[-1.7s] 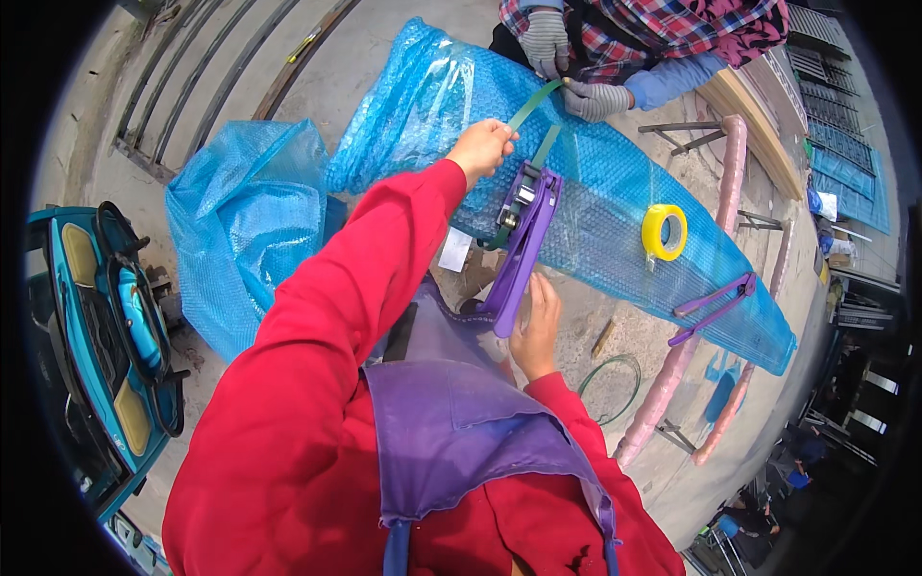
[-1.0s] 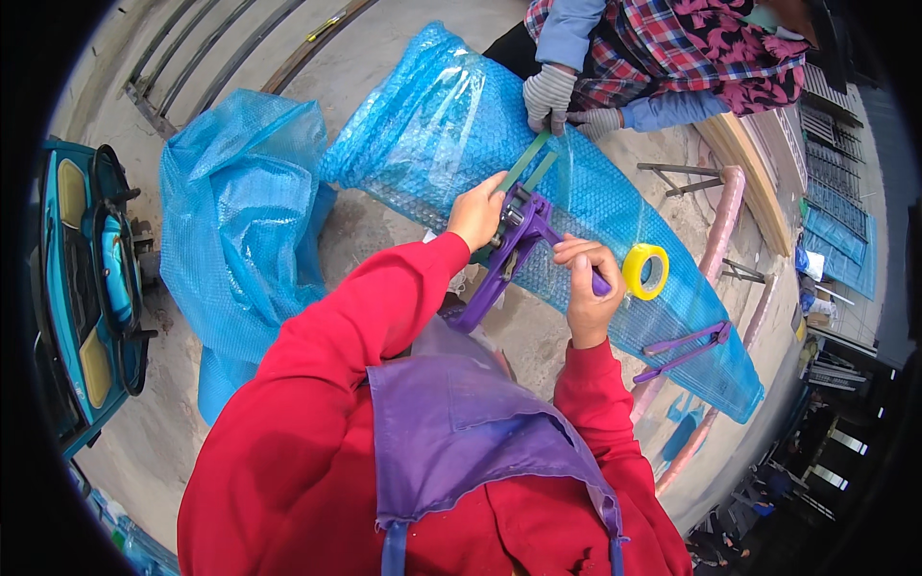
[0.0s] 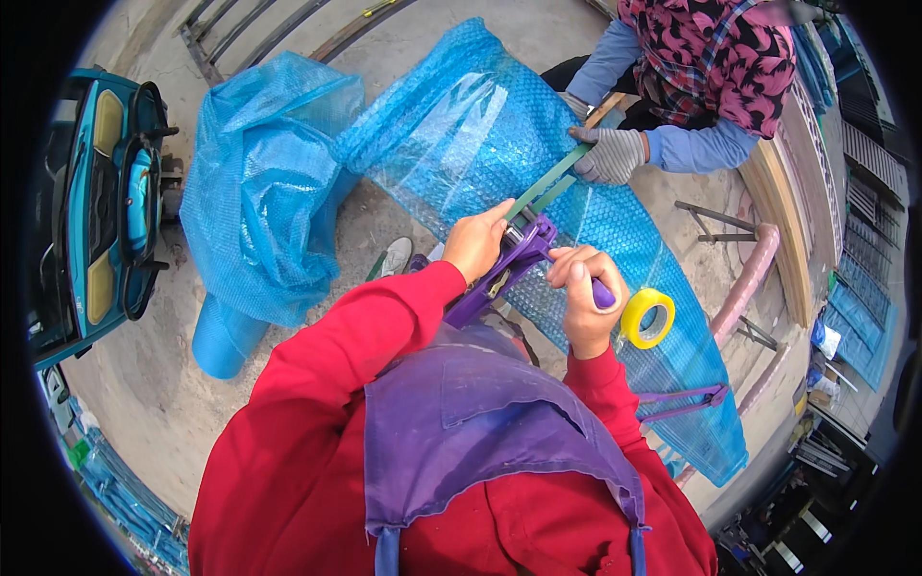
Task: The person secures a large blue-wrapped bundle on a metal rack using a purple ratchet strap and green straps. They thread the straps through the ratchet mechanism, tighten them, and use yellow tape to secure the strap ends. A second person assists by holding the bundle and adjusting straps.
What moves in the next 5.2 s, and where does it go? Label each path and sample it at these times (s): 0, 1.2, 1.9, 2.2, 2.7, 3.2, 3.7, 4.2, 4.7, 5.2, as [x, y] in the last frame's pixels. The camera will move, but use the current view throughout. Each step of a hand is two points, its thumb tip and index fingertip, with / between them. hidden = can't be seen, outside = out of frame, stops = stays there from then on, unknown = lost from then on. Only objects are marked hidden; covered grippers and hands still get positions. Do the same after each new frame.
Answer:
green packing strap: [542, 184] [574, 199] [561, 190] [525, 200] [524, 201] [524, 204] [524, 208] [533, 206] [540, 209] [545, 204]
left hand: [503, 222]/[510, 202] [560, 231]/[560, 195] [514, 251]/[508, 267] [491, 235]/[486, 243] [486, 237]/[489, 221] [489, 240]/[494, 225] [491, 241]/[497, 226] [501, 247]/[501, 225] [499, 250]/[491, 252] [488, 267]/[475, 279]
right hand: [572, 265]/[572, 283] [550, 279]/[558, 296] [549, 280]/[556, 299] [552, 285]/[562, 302] [560, 281]/[569, 294] [584, 267]/[588, 283] [604, 245]/[606, 268] [576, 263]/[583, 280] [568, 262]/[574, 278] [578, 262]/[583, 278]

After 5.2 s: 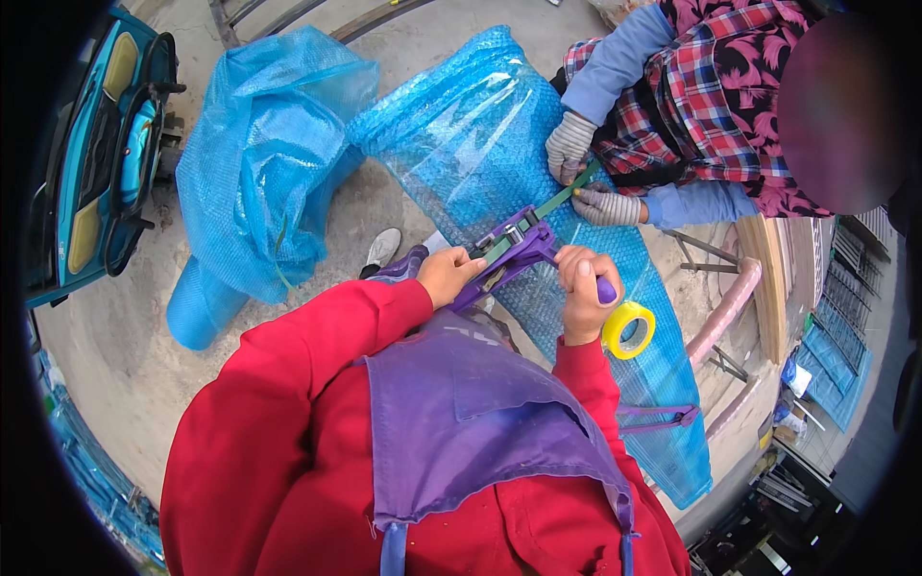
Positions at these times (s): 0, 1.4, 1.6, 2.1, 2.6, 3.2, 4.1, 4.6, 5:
purple strap tensioner: [521, 245] [517, 253] [524, 247] [512, 238] [507, 249] [508, 250] [510, 254] [503, 260] [509, 256]
green packing strap: [546, 209] [547, 206] [551, 200] [525, 187] [550, 194] [549, 204] stops
left hand: [483, 262]/[469, 272] [483, 262]/[476, 254] [478, 262]/[469, 249] [455, 255]/[449, 237] [476, 271]/[467, 240] [476, 292]/[476, 288] [479, 293]/[478, 281] [467, 276]/[463, 277] [467, 276]/[462, 275]
right hand: [576, 263]/[579, 279] [520, 311]/[530, 314] [519, 305]/[527, 312] [495, 293]/[511, 298] [518, 283]/[524, 295] [535, 283]/[540, 299] [545, 280]/[550, 296] stops

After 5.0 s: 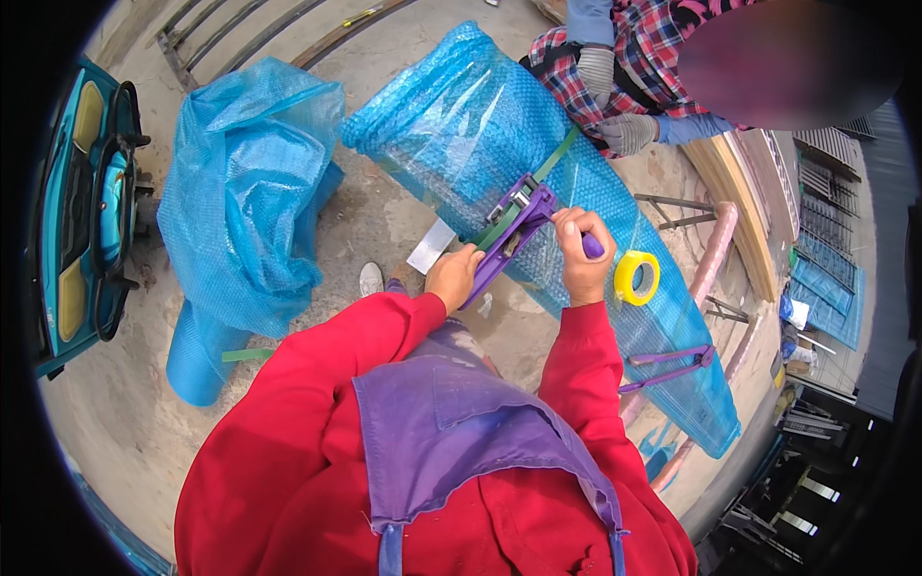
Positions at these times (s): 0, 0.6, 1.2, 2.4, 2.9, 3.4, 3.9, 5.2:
green packing strap: [542, 171] [543, 169] [543, 169] [539, 174] [537, 175] [534, 179] [506, 234] [507, 233]
left hand: [480, 253]/[473, 256] [489, 265]/[479, 266] [489, 263]/[483, 273] [486, 266]/[481, 262] [487, 268]/[480, 262] [489, 267]/[482, 261] [495, 269]/[485, 268] [497, 262]/[488, 264]
right hand: [562, 225]/[569, 238] [556, 224]/[561, 234] [554, 225]/[560, 236] [550, 229]/[556, 241] [550, 229]/[556, 240] [554, 229]/[560, 237] [632, 161]/[635, 163] [547, 256]/[544, 251]

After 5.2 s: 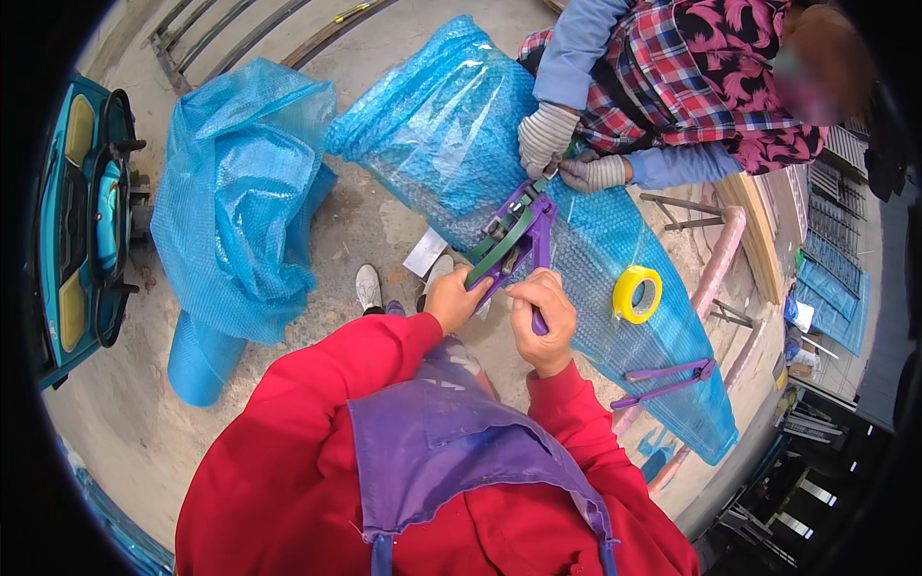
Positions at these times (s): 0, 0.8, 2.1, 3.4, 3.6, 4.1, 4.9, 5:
purple strap tensioner: [521, 235] [523, 224] [529, 216] stops
right hand: [539, 284]/[536, 279] [631, 178]/[630, 170] [557, 241]/[561, 231] [559, 251]/[563, 239] [595, 217]/[596, 205] [552, 250]/[556, 237] [572, 229]/[579, 215] [561, 240]/[570, 229]

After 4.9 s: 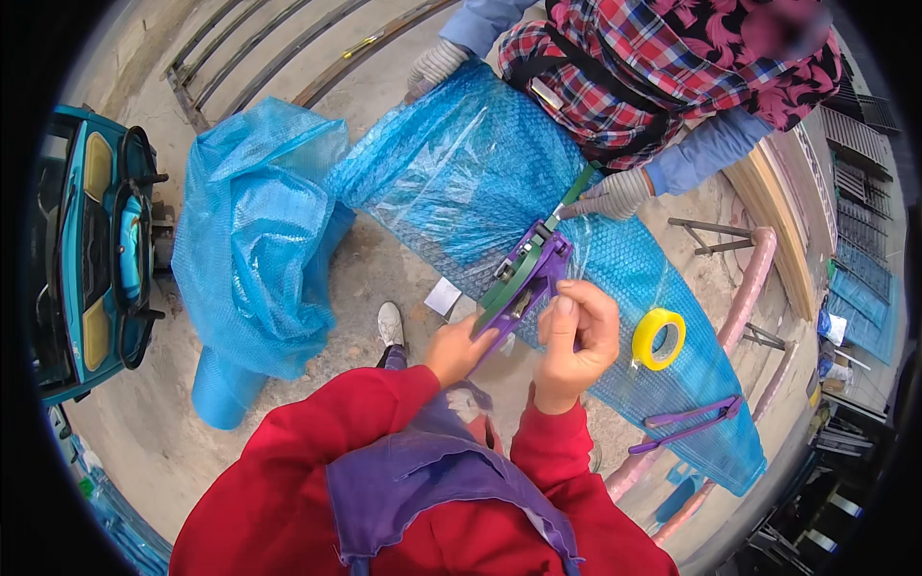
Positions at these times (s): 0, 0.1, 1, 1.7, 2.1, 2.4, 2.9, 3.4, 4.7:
green packing strap: [511, 287] [513, 288] [506, 286] [501, 281] [505, 284] [506, 286] [504, 286] [512, 272] [499, 259]
left hand: [493, 335]/[482, 325] [495, 333]/[482, 325] [488, 336]/[477, 331] [483, 340]/[475, 329] [487, 339]/[478, 331] [490, 335]/[480, 328] [485, 339]/[475, 331] [489, 329]/[486, 311] [483, 311]/[477, 300]
right hand: [567, 298]/[575, 283] [555, 311]/[564, 299] [529, 315]/[531, 307] [514, 321]/[525, 300] [499, 338]/[502, 312] [481, 348]/[487, 343] [500, 335]/[497, 318] [484, 347]/[487, 333] [505, 333]/[503, 317]

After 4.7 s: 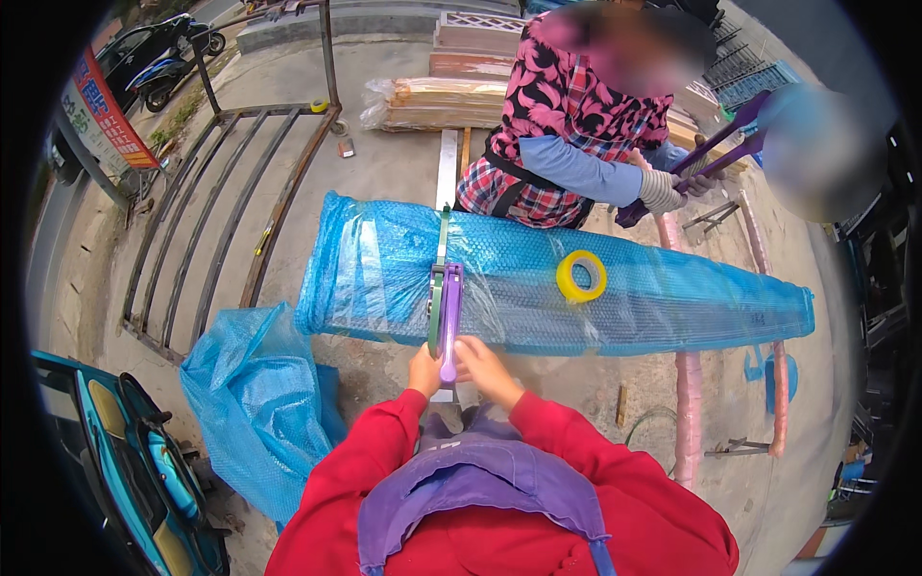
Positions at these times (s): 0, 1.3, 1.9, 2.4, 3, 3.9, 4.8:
green packing strap: [435, 314] [409, 320] stops
long-handled purple crimping pliers: [699, 166] [699, 166] [699, 166] [338, 197] [376, 217] [444, 231] [448, 229]
left hand: [447, 352]/[439, 349] [324, 193]/[313, 200] [264, 162]/[269, 176] [242, 163]/[258, 169] [239, 179]/[242, 175] [229, 117]/[231, 121] outside/[486, 14]
right hand: [457, 344]/[455, 340] [647, 232]/[644, 229] [667, 208]/[665, 215] [669, 195]/[660, 194] [660, 230]/[646, 232] [691, 179]/[677, 188] [541, 36]/[551, 51]

